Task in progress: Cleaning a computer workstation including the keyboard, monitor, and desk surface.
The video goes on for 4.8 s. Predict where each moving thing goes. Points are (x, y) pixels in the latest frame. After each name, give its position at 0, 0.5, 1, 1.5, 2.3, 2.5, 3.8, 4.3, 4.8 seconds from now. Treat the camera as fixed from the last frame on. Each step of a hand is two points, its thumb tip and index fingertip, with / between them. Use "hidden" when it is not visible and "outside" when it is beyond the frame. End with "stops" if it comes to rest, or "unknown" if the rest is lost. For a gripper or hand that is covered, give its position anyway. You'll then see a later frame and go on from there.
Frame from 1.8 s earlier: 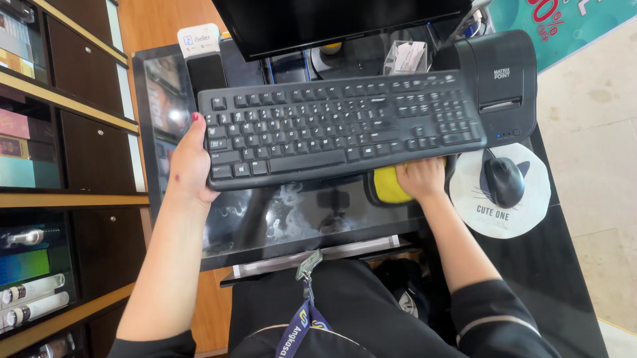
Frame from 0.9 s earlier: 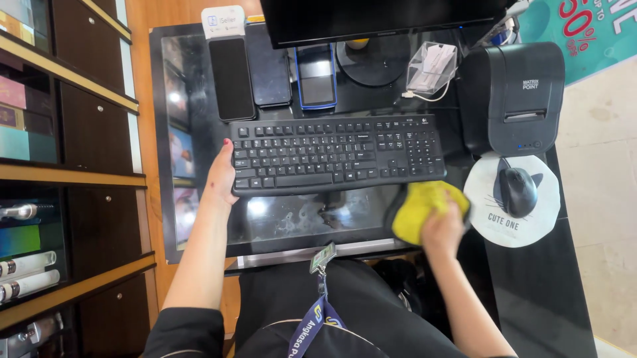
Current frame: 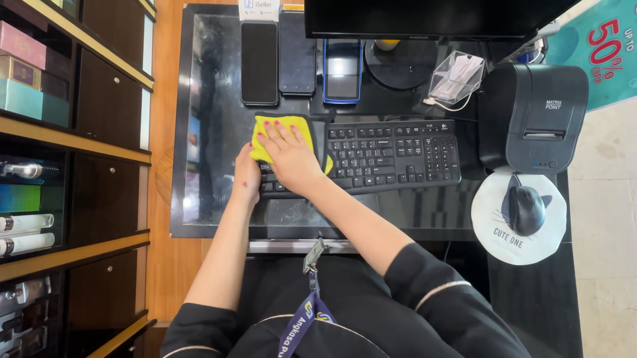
black keyboard: (356, 156) (348, 156) (354, 158) (351, 158) (373, 153) stops
yellow and grey cleaning cloth: (289, 142) (421, 139) (335, 146) (316, 143) (392, 154) (336, 154) (428, 137) (457, 156) (456, 126)
left hand: (252, 147)/(264, 141) (246, 141)/(262, 145) (246, 147)/(262, 149) (244, 148)/(261, 150) (256, 155)/(248, 134) (279, 194)/(252, 129) (291, 199)/(278, 127) (293, 198)/(274, 123) (292, 200)/(271, 127)
right hand: (276, 165)/(264, 135) (415, 144)/(412, 118) (318, 157)/(314, 133) (318, 163)/(295, 135) (372, 153)/(379, 137) (317, 161)/(320, 141) (409, 150)/(403, 123) (456, 170)/(457, 146) (447, 146)/(446, 118)

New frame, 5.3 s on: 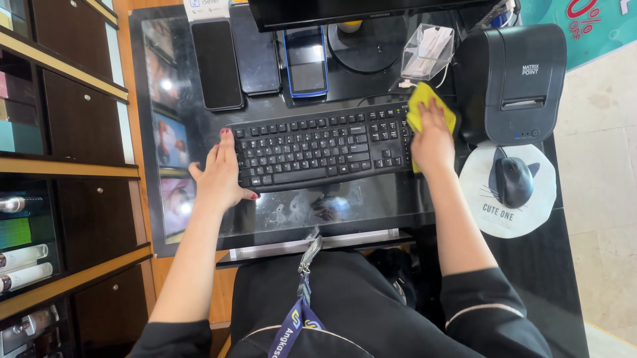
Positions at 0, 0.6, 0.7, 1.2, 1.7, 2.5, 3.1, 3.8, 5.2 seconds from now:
yellow and grey cleaning cloth: (429, 117) (440, 156) (439, 158) (439, 163) (350, 160) (278, 127) (265, 134) (265, 181) (288, 230)
clear plastic holder with paper slips: (427, 54) (427, 54) (430, 68) (424, 59) (167, 148) (131, 153) stops
left hand: (256, 202)/(225, 133) (402, 110)/(398, 63) (418, 103)/(424, 50) (420, 86)/(413, 39) (184, 155)/(140, 139) (250, 185)/(217, 138) (254, 187)/(216, 137) (235, 177)/(230, 144) (273, 227)/(278, 213)
right hand: (419, 134)/(418, 105) (425, 169)/(437, 141) (426, 173)/(437, 145) (428, 180)/(435, 150) (337, 178)/(333, 146) (265, 143)/(254, 111) (256, 150)/(243, 124) (273, 187)/(264, 163) (303, 230)/(308, 207)

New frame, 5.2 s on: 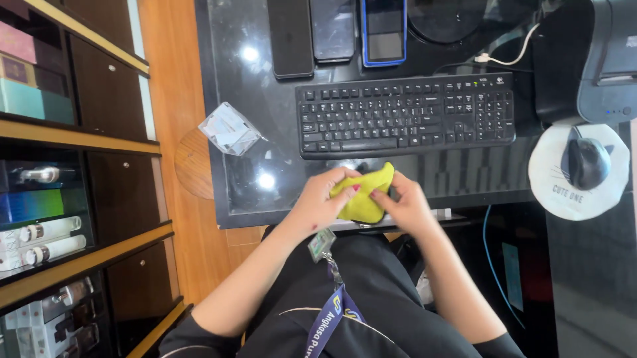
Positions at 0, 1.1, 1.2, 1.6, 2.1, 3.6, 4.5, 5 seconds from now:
yellow and grey cleaning cloth: (363, 194) (429, 178) (432, 177) (439, 168) (386, 158) (399, 141) (442, 144) (415, 135)
left hand: (356, 189)/(356, 177) (308, 175)/(302, 90) (309, 174)/(301, 89) (309, 175)/(302, 89) (308, 173)/(299, 87) (308, 178)/(297, 91) (309, 180)/(294, 91) (306, 180)/(291, 92)
right hand: (374, 193)/(374, 172) (434, 145)/(428, 136) (444, 141)/(437, 135) (421, 148)/(414, 138) (338, 153)/(324, 134) (346, 123)/(337, 107) (393, 104)/(395, 97) (361, 114)/(353, 101)

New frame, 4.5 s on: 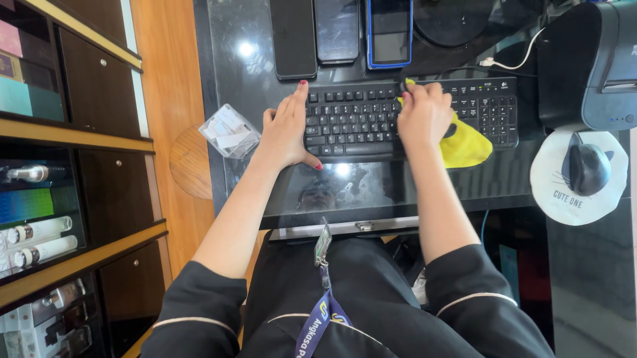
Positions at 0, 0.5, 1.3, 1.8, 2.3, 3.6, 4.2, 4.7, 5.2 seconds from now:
yellow and grey cleaning cloth: (456, 139) (429, 131) (398, 127) (391, 145) (392, 145) (392, 139) (448, 146) (509, 132) (516, 139)
left hand: (317, 176)/(302, 84) (314, 177)/(299, 84) (313, 176)/(298, 84) (315, 177)/(301, 84) (315, 177)/(303, 86) (320, 171)/(305, 79) (332, 167)/(308, 74) (343, 165)/(320, 73) (345, 169)/(334, 75)
right hand: (405, 97)/(407, 89) (371, 107)/(364, 94) (338, 117)/(325, 95) (333, 144)/(326, 123) (326, 132)/(324, 119) (330, 120)/(327, 109) (437, 103)/(435, 94) (523, 94)/(521, 81) (514, 92)/(509, 82)

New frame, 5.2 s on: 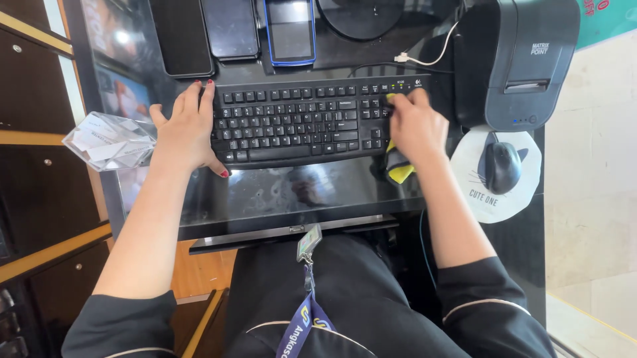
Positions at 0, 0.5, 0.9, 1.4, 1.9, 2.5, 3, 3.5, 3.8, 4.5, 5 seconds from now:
black keyboard: (323, 121) (323, 121) (323, 121) (323, 121) (323, 121) (323, 121) (323, 121) (323, 121) (323, 121) (323, 121) (320, 147)
yellow and grey cleaning cloth: (400, 159) (419, 155) (426, 156) (420, 162) (414, 174) (418, 166) (400, 167) (408, 153) (414, 147) (418, 143) (424, 172)
left hand: (224, 182)/(207, 84) (227, 183)/(212, 85) (223, 183)/(209, 83) (225, 181)/(211, 82) (225, 179)/(214, 80) (226, 177)/(211, 77) (224, 179)/(210, 82) (224, 178)/(209, 81) (225, 180)/(210, 79) (223, 185)/(204, 83) (183, 132)/(210, 133)
right hand: (396, 112)/(390, 103) (419, 116)/(414, 103) (432, 118)/(428, 104) (432, 118)/(429, 104) (417, 145)/(411, 130) (374, 157)/(362, 137) (399, 118)/(395, 106) (422, 109)/(418, 96) (366, 117)/(351, 99) (427, 94)/(430, 74) (439, 147)/(452, 128)

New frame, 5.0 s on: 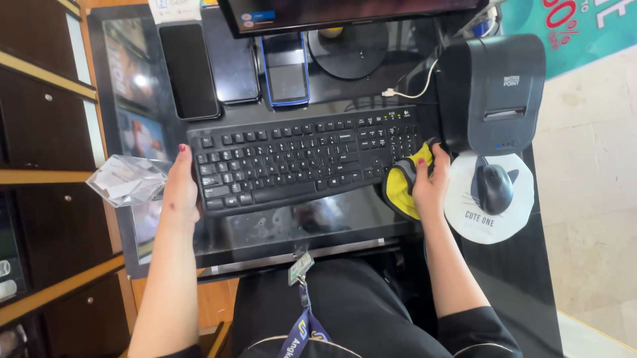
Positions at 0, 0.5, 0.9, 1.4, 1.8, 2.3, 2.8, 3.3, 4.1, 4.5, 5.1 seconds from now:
black keyboard: (313, 161) (312, 166) (306, 146) (324, 115) (342, 92) (338, 134) (341, 143) (335, 145) (322, 111) (327, 135) (322, 150)
yellow and grey cleaning cloth: (408, 184) (415, 195) (421, 167) (396, 174) (393, 139) (353, 91) (324, 80) (374, 46) (355, 50) (352, 52) (354, 67)
left hand: (183, 145)/(209, 147) (189, 153)/(210, 153) (182, 134)/(203, 137) (179, 123)/(200, 124) (188, 87)/(213, 91) (194, 128)/(220, 132) (195, 138)/(220, 140) (193, 143)/(216, 146) (182, 115)/(206, 118) (190, 131)/(216, 133) (185, 134)/(213, 136)
right hand: (422, 161)/(434, 143) (453, 141)/(469, 122) (410, 180)/(450, 163) (375, 193)/(382, 161) (341, 118)/(346, 103) (322, 109)/(320, 95) (321, 105)/(311, 83) (362, 45)/(369, 27) (347, 93)/(350, 73) (344, 76)/(344, 51) (342, 72)/(349, 46)

